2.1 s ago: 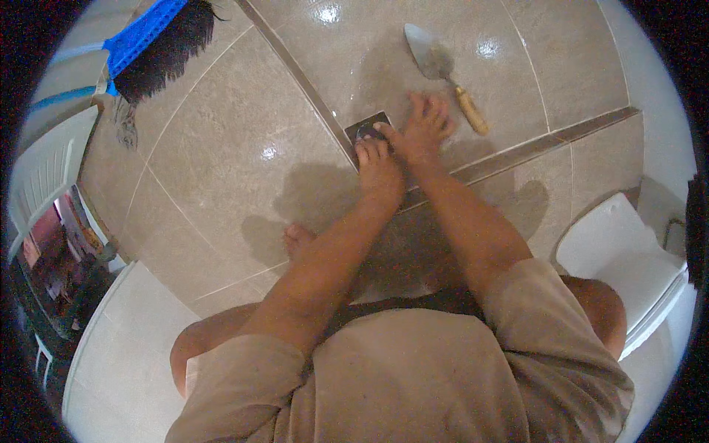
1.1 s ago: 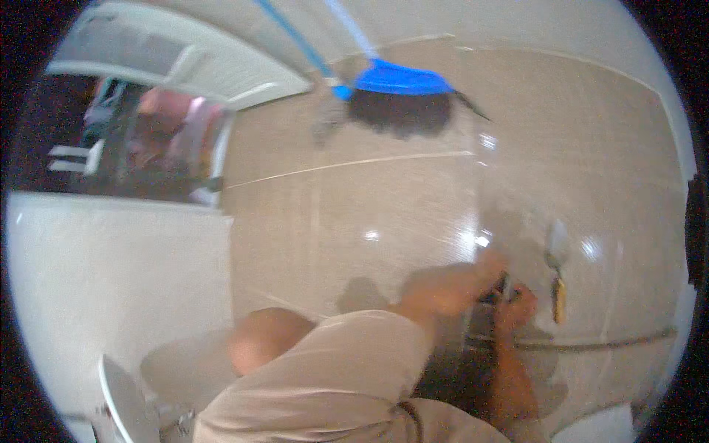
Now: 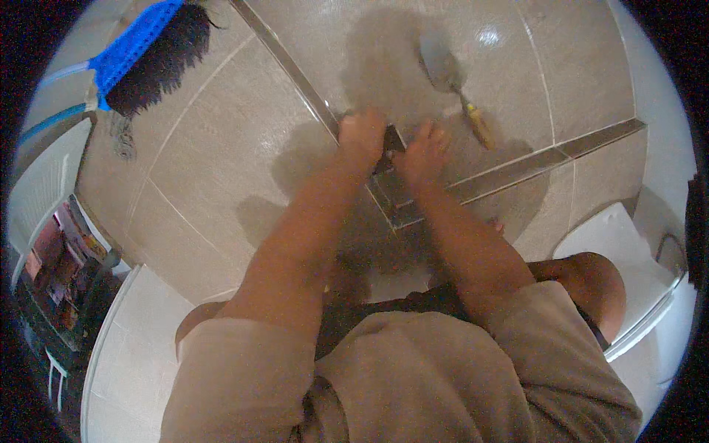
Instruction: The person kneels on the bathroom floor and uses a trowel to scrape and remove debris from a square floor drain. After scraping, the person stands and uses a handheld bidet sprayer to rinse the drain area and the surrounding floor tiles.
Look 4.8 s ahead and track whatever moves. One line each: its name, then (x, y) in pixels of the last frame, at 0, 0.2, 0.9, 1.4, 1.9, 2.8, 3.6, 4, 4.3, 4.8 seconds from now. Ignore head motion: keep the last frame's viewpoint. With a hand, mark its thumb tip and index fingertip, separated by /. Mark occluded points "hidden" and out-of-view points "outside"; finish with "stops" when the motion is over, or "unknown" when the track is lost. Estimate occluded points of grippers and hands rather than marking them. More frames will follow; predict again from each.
left hand: (373, 132)/(372, 130) (384, 147)/(378, 143) (411, 168)/(390, 139) (403, 161)/(388, 136) (368, 127)/(363, 121) (380, 133)/(372, 127) (408, 158)/(396, 157) (431, 180)/(413, 155) (434, 182)/(410, 154) (426, 178)/(408, 158)
right hand: (394, 150)/(425, 128) (401, 148)/(423, 126) (389, 141)/(404, 136) (390, 133)/(399, 124) (399, 143)/(408, 134) (405, 139)/(409, 135) (420, 157)/(420, 147) (421, 163)/(412, 138) (420, 163)/(408, 139) (414, 156)/(400, 137)

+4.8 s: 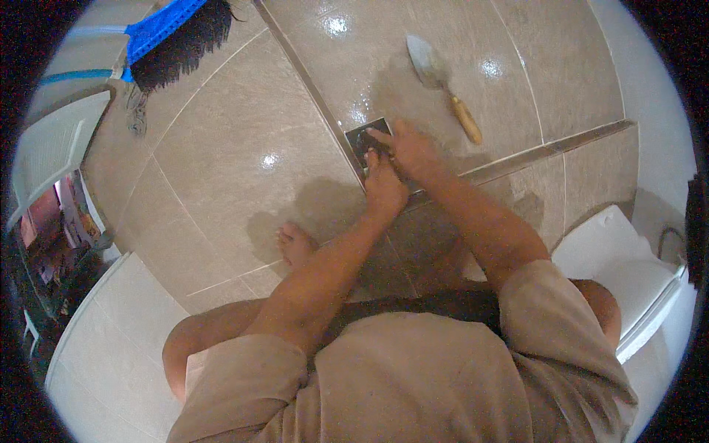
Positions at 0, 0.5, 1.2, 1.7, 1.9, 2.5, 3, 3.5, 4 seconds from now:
metal trowel with wooden handle: (444, 89) (444, 89) (444, 89) (446, 85) (434, 90) (470, 133) (443, 171) (435, 164) (427, 168)
left hand: (401, 172)/(384, 152) (331, 118)/(328, 101) (351, 143)/(346, 110) (351, 140)/(347, 111) (352, 136)/(350, 107) (399, 119)/(389, 109) (352, 128)/(366, 126) (341, 122)/(363, 122) (350, 118)/(365, 118)
right hand: (390, 150)/(376, 130) (396, 146)/(392, 139) (406, 127)/(406, 109) (450, 106)/(457, 95) (446, 104)/(451, 94) (490, 151)/(498, 136) (476, 188)/(459, 167) (471, 182)/(451, 166) (454, 179)/(444, 168)

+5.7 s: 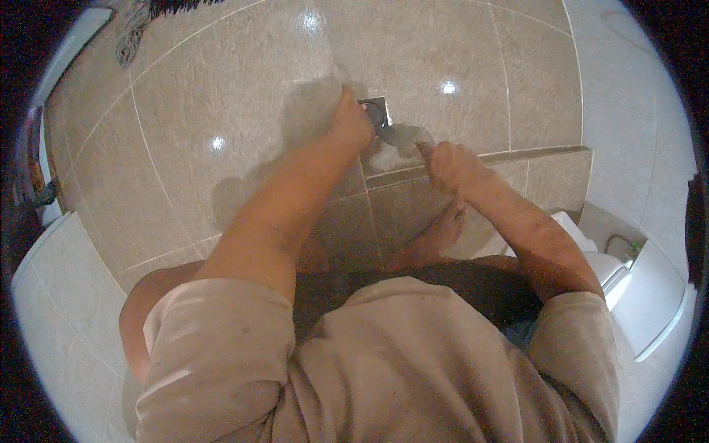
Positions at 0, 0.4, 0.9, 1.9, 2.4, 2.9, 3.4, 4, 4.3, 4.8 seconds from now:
metal trowel with wooden handle: (415, 142) (406, 134) (391, 137) (429, 156) (414, 145) (414, 143) (417, 136) (403, 131) (399, 122) (396, 102)
left hand: (363, 133)/(358, 128) (371, 135)/(368, 130) (374, 138)/(374, 137) (386, 113)/(383, 110) (395, 124)/(392, 122) (406, 125)/(399, 122) (401, 116)/(394, 118) (380, 123)/(386, 126) (379, 117)/(390, 122) (389, 107)/(382, 111)
right hand: (436, 166)/(429, 150) (433, 153)/(432, 149) (416, 161)/(421, 157) (439, 182)/(443, 164) (411, 160)/(415, 162) (407, 166)/(411, 164) (421, 161)/(424, 154) (418, 161)/(420, 152) (408, 151)/(415, 147) (416, 117)/(431, 124)

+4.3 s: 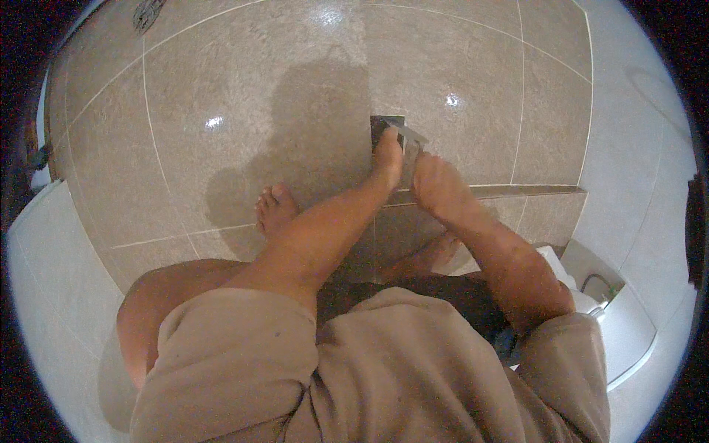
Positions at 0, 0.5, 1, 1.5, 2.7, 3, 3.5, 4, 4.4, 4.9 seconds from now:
metal trowel with wooden handle: (419, 145) (421, 126) (463, 122) (452, 122) (471, 126) stops
left hand: (391, 129)/(400, 135) (402, 121)/(393, 122) (390, 139)/(388, 136) (383, 141)/(379, 139) (347, 30)/(360, 20) (341, 30)/(353, 21) (356, 33)/(364, 24) (356, 31)/(362, 22) (378, 112)/(375, 98) (378, 128)/(366, 110)
right hand: (419, 172)/(425, 168) (433, 141)/(446, 150) (454, 139)/(460, 138) (446, 132)/(450, 132) (377, 146)/(396, 152) (379, 138)/(397, 149) (385, 130)/(411, 151) (380, 134)/(411, 151) (383, 142)/(395, 149) (388, 140)/(408, 153)

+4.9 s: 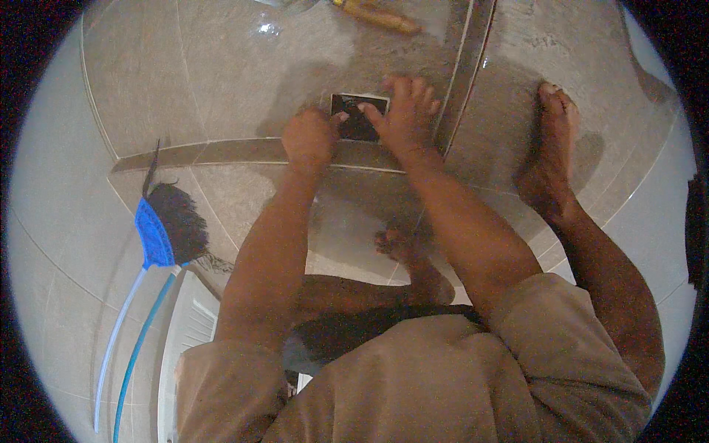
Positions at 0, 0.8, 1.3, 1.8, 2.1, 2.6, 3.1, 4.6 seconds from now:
left hand: (345, 119)/(321, 127) (343, 129)/(319, 126) (338, 133)/(317, 121) (333, 127)/(315, 122) (343, 130)/(330, 128) (344, 131)/(347, 128) (389, 129)/(367, 124) (414, 116)/(373, 102)
right hand: (364, 107)/(391, 80) (359, 116)/(379, 80) (354, 115)/(369, 76) (346, 110)/(357, 91) (361, 120)/(380, 106) (366, 123)/(382, 106) (353, 107)/(370, 91) (353, 132)/(360, 113)

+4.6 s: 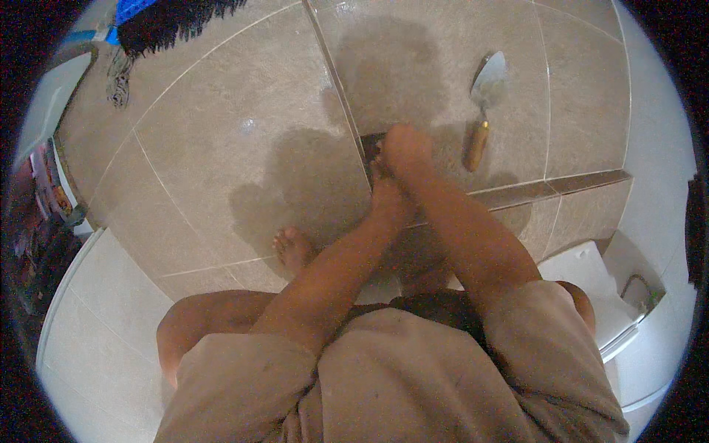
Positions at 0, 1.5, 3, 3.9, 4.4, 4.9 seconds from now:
metal trowel with wooden handle: (484, 109) (484, 109) (470, 99) (441, 151) (439, 138) (463, 105)
left hand: (424, 188)/(415, 155) (347, 144)/(298, 82) (370, 143)/(324, 83) (350, 141)/(285, 97) (342, 140)/(281, 106) (354, 148)/(290, 99)
right hand: (382, 149)/(397, 148) (408, 149)/(418, 136) (464, 117)/(469, 114) (413, 158)/(425, 147) (418, 144)/(433, 129) (445, 123)/(462, 107)

